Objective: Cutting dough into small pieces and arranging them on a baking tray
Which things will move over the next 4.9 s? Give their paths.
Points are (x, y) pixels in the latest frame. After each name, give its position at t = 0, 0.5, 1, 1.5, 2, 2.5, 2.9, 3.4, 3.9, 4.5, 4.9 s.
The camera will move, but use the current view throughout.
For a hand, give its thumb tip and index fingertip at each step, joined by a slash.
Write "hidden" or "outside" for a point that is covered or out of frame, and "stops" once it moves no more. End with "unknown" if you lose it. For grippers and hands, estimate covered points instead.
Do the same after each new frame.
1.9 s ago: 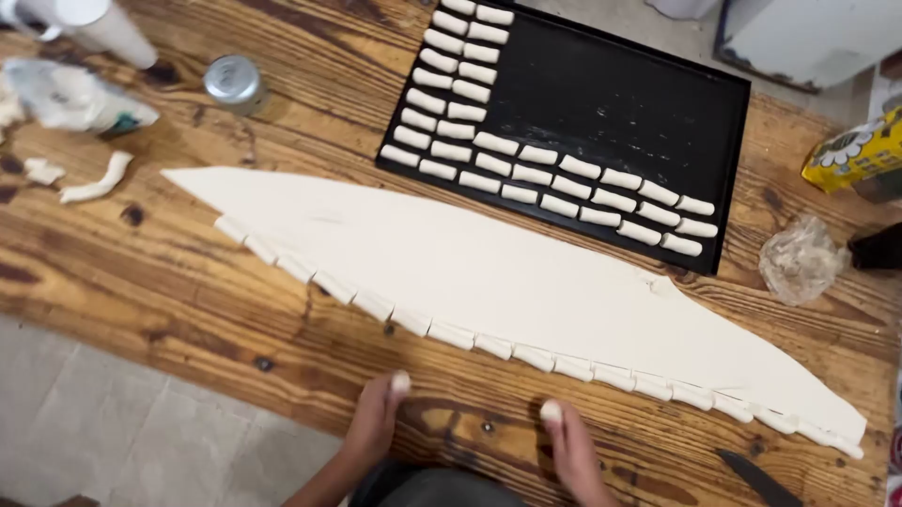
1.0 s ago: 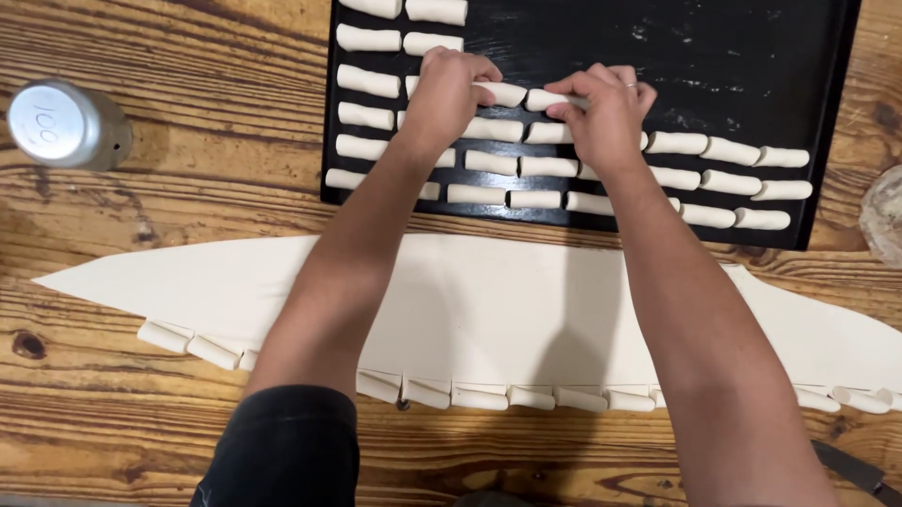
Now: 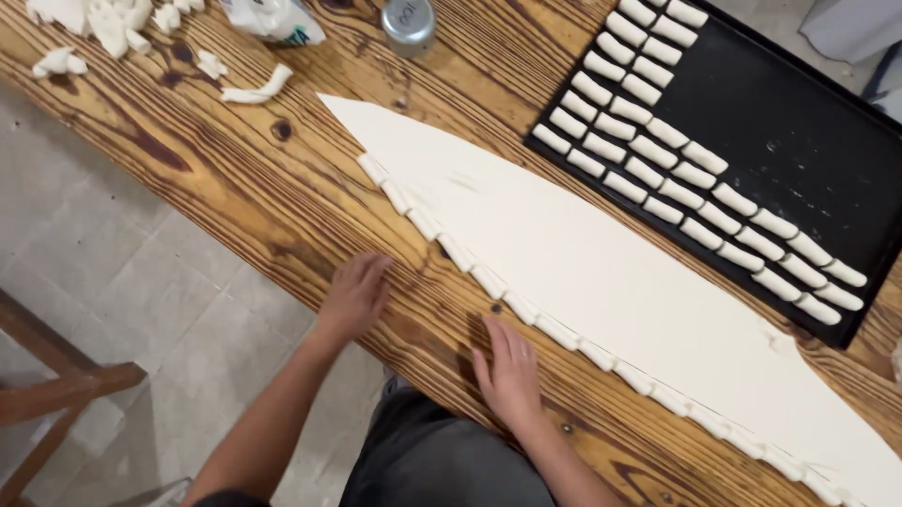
small dough roll: (372, 169) (353, 185) (332, 202) (384, 203) (338, 234) (367, 216) (389, 201) (761, 168) (741, 185) (737, 178) (737, 178)
small dough roll: (396, 196) (391, 180) (355, 200) (347, 223) (410, 320) (474, 323) (529, 326) (798, 202) (770, 193) stops
small dough roll: (455, 253) (455, 253) (455, 253) (455, 253) (455, 253) (455, 253) (455, 253) (455, 253) (455, 253) (455, 253) (447, 237)
left hand: (388, 283)/(390, 262) (378, 181)/(390, 159) (340, 211)/(347, 199) (394, 202)/(394, 199) (343, 241)/(349, 223) (357, 224)/(369, 192) (397, 203)/(391, 214) (745, 175)/(766, 169) (716, 175)/(730, 183) (489, 320)/(500, 309) (418, 251)/(439, 222)
right hand: (477, 351)/(485, 318) (383, 197)/(400, 168) (359, 204)/(356, 192) (342, 226)/(342, 199) (408, 315)/(409, 303) (405, 305)/(423, 274) (531, 330)/(521, 320) (804, 208)/(808, 194) (775, 195)/(776, 184) (543, 333)/(546, 312) (426, 258)/(458, 229)

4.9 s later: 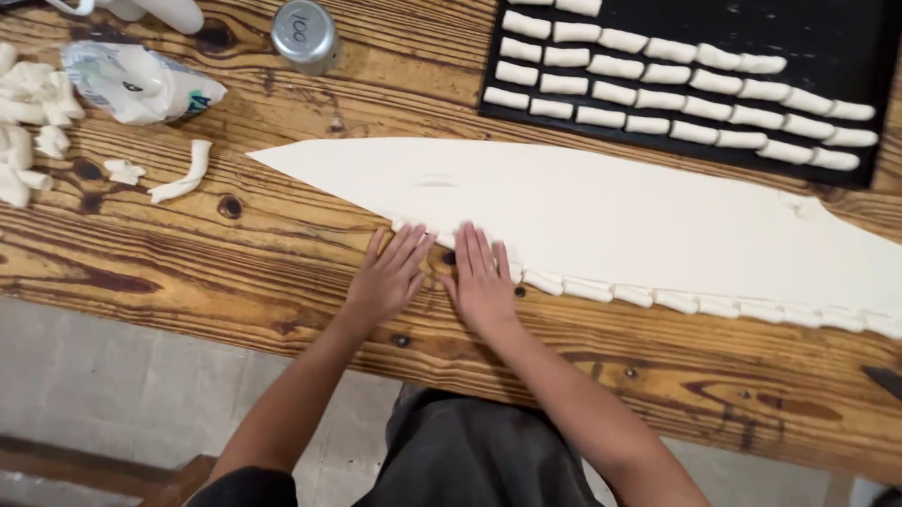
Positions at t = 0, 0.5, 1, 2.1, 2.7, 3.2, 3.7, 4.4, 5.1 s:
small dough roll: (406, 230) (391, 288) (394, 306) hidden (530, 203) (811, 61) (803, 71) stops
small dough roll: (448, 241) (444, 297) (469, 340) hidden (679, 270) (884, 73) (837, 73) (840, 83) (840, 83)
small dough roll: (501, 268) (501, 268) (501, 268) (501, 268) (501, 268) (501, 268) (501, 268) (501, 268) (451, 298)
small dough roll: (543, 282) (543, 282) (543, 282) (543, 282) (543, 282) (543, 282) (543, 282) (543, 282) (511, 312)
left hand: (427, 272)/(436, 235) (392, 302)/(402, 287) (404, 311)/(409, 289) (409, 275)/(413, 235) (553, 210)/(550, 196) (801, 69)/(826, 46) (794, 61)/(794, 67) (541, 333)/(552, 313) (442, 313)/(461, 293)
right hand: (439, 276)/(458, 233) (470, 308)/(452, 286) (465, 342)/(463, 317) (464, 329)/(462, 291) (688, 282)/(676, 262) (886, 79)/(894, 64) (849, 79)/(844, 61) (596, 322)/(597, 298) (527, 324)/(517, 311)

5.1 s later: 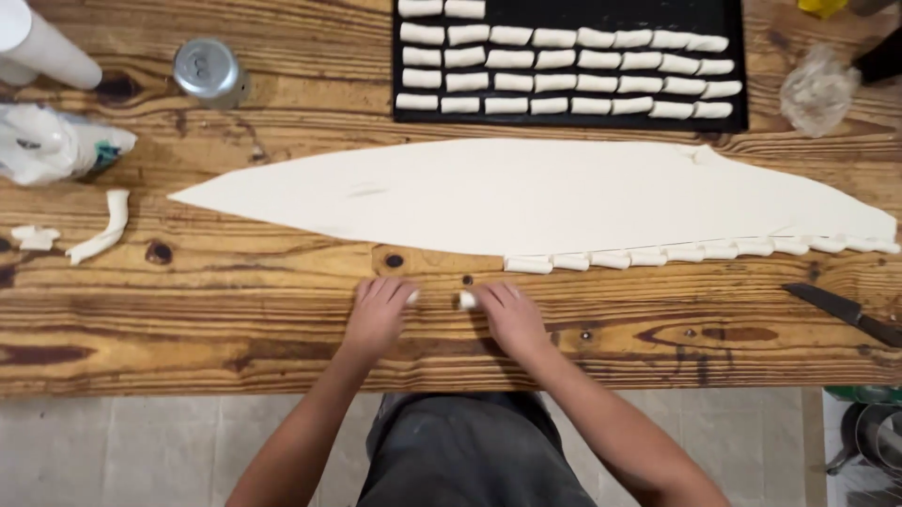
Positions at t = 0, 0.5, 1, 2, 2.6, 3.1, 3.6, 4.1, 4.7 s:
small dough roll: (407, 297) (402, 277) (396, 255) (522, 16) (514, 17) stops
small dough roll: (469, 300) (514, 289) (559, 278) (543, 19) (556, 20) stops
small dough roll: (528, 265) (528, 265) (528, 265) (528, 265) (547, 259) (442, 310) (438, 316) (585, 64) (603, 25)
small dough roll: (569, 262) (569, 262) (569, 262) (569, 262) hidden hidden (552, 326) (649, 96) (628, 27)
left hand: (401, 313)/(416, 290) (400, 249)/(388, 217) (398, 254)/(404, 259) (506, 19)/(511, 13) (549, 269)/(549, 233) (471, 326)/(464, 288) (459, 330)/(462, 308) (590, 73)/(588, 56) (589, 23)/(602, 18)
right hand: (485, 305)/(473, 295) (461, 288)/(469, 250) (564, 279)/(549, 272) (555, 12)/outside (561, 263)/(559, 232) (546, 292)/(551, 258) (552, 332)/(550, 309) (654, 98)/(664, 76) (632, 21)/(633, 12)

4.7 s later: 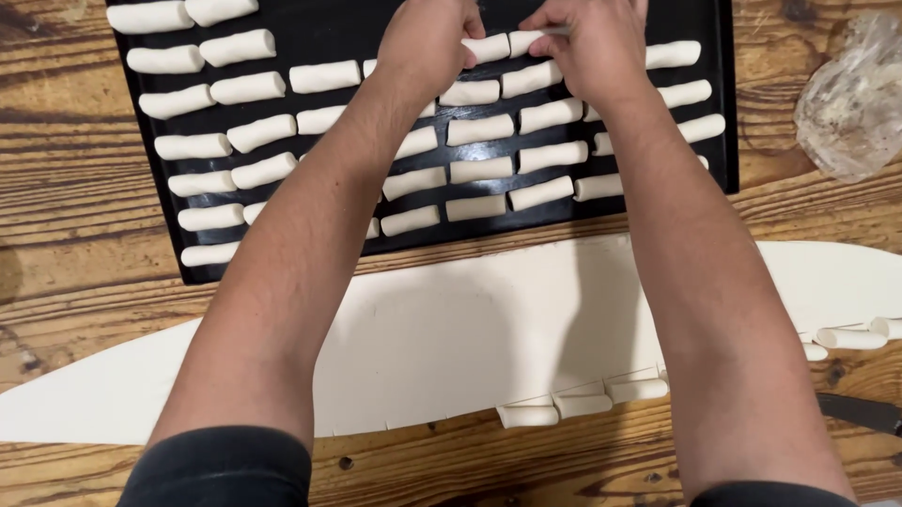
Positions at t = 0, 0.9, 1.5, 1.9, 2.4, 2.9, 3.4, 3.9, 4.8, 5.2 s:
small dough roll: (527, 415) (556, 401) (470, 428) (424, 443) (630, 50) (625, 30) stops
small dough roll: (582, 404) (578, 396) (585, 456) (590, 497) (740, 101) (665, 24) (692, 20) stops
small dough roll: (637, 390) (637, 390) (637, 390) (637, 390) (637, 390) (637, 390) (639, 387) (592, 435) outside (476, 468)
small dough roll: (694, 384) (694, 384) (694, 384) (694, 384) (694, 384) (694, 384) (695, 380) (641, 435) (638, 496) (646, 465)
left hand: (454, 59)/(474, 47) (551, 426)/(560, 389) (512, 472)/(519, 414) (404, 474)/(421, 438) (628, 79)/(654, 48) (592, 39)/(623, 32) (698, 462)/(729, 419) (606, 471)/(606, 452) outside (580, 502)/(580, 445)
right hand: (527, 42)/(524, 27) (575, 415)/(567, 391) (517, 456)/(541, 412) outside/(584, 495) (771, 111)/(763, 85) (686, 28)/(679, 7) (709, 431)/(727, 394) (664, 455)/(650, 435) outside/(638, 492) (625, 461)/(657, 409)

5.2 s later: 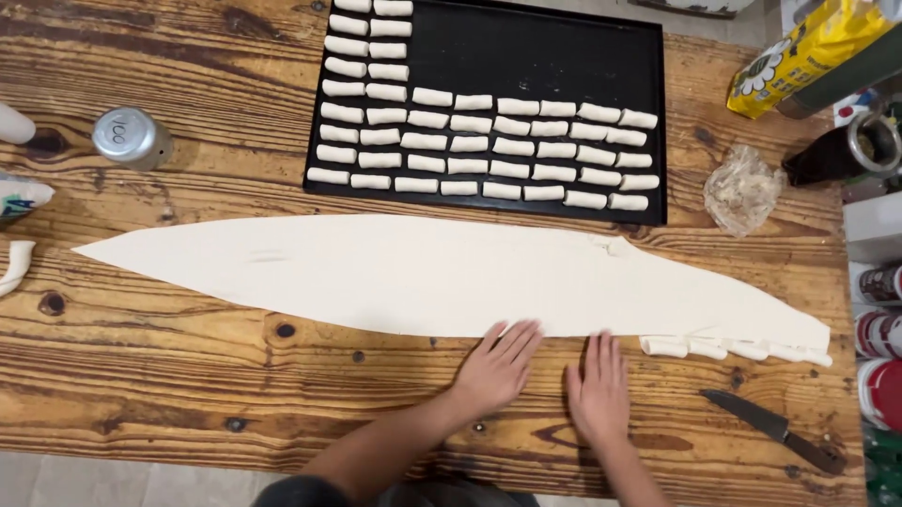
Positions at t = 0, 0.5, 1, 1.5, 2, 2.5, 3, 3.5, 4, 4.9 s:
small dough roll: (458, 373) (444, 323) (437, 74) (440, 84) hidden hidden hidden hidden hidden hidden
small dough roll: (587, 402) (598, 364) (474, 81) (462, 82) hidden hidden hidden hidden hidden hidden
small dough roll: (664, 346) (664, 346) (664, 346) (664, 346) (664, 346) (639, 336) (475, 389) (457, 408) (447, 341) (444, 390)
small dough roll: (706, 349) (706, 349) (706, 349) (706, 349) (706, 349) (696, 341) (498, 387) (516, 366) (534, 343) (539, 415)
left hand: (535, 370)/(541, 332) (445, 307)/(445, 326) (430, 78)/(440, 62) (431, 79)/(441, 62) (439, 359)/(452, 355) (449, 392)/(454, 377) (474, 407)/(477, 379) (462, 413)/(469, 395) (468, 382)/(465, 349) (464, 399)/(464, 365)
right hand: (570, 363)/(596, 332) (608, 345)/(592, 341) (473, 82)/(472, 70) (470, 80)/(464, 74) (590, 388)/(611, 360) (627, 332)/(632, 336) (500, 395)/(495, 376) (521, 411)/(518, 393) (517, 386)/(524, 349) (532, 417)/(539, 378)

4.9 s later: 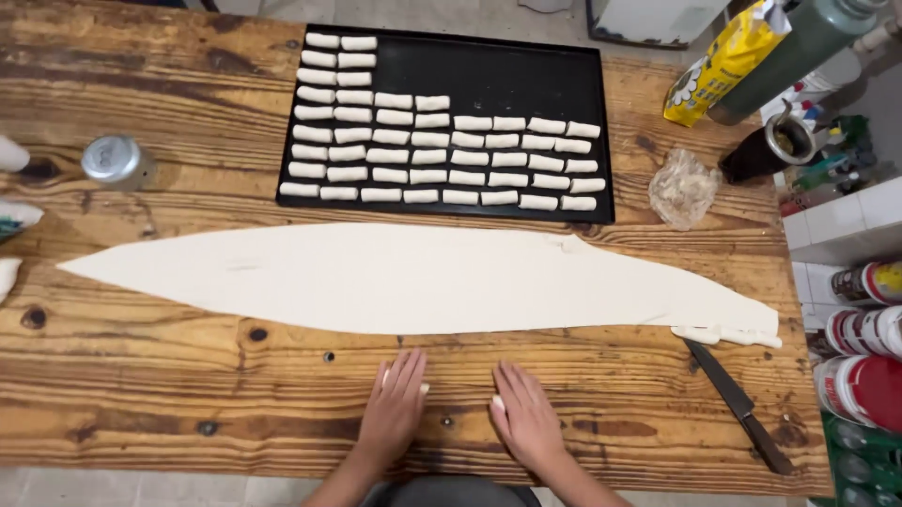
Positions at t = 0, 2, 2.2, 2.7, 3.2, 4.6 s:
small dough roll: (406, 383) hidden hidden (471, 109) stops
small dough roll: (499, 404) hidden hidden (513, 114) stops
small dough roll: (696, 334) (696, 334) (696, 328) (558, 342) (467, 407) (390, 431)
small dough roll: (737, 337) (737, 337) (736, 333) (617, 367) (486, 405) (513, 456)
left hand: (424, 390)/(424, 357) (425, 378)/(431, 369) (422, 388)/(423, 366) (421, 411)/(423, 390) (467, 421)/(469, 395) (393, 442)/(400, 419)
right hand: (490, 405)/(497, 368) (697, 352)/(706, 326) (697, 331)/(706, 315) (582, 340)/(588, 342) (495, 409)/(490, 396) (508, 468)/(511, 443)

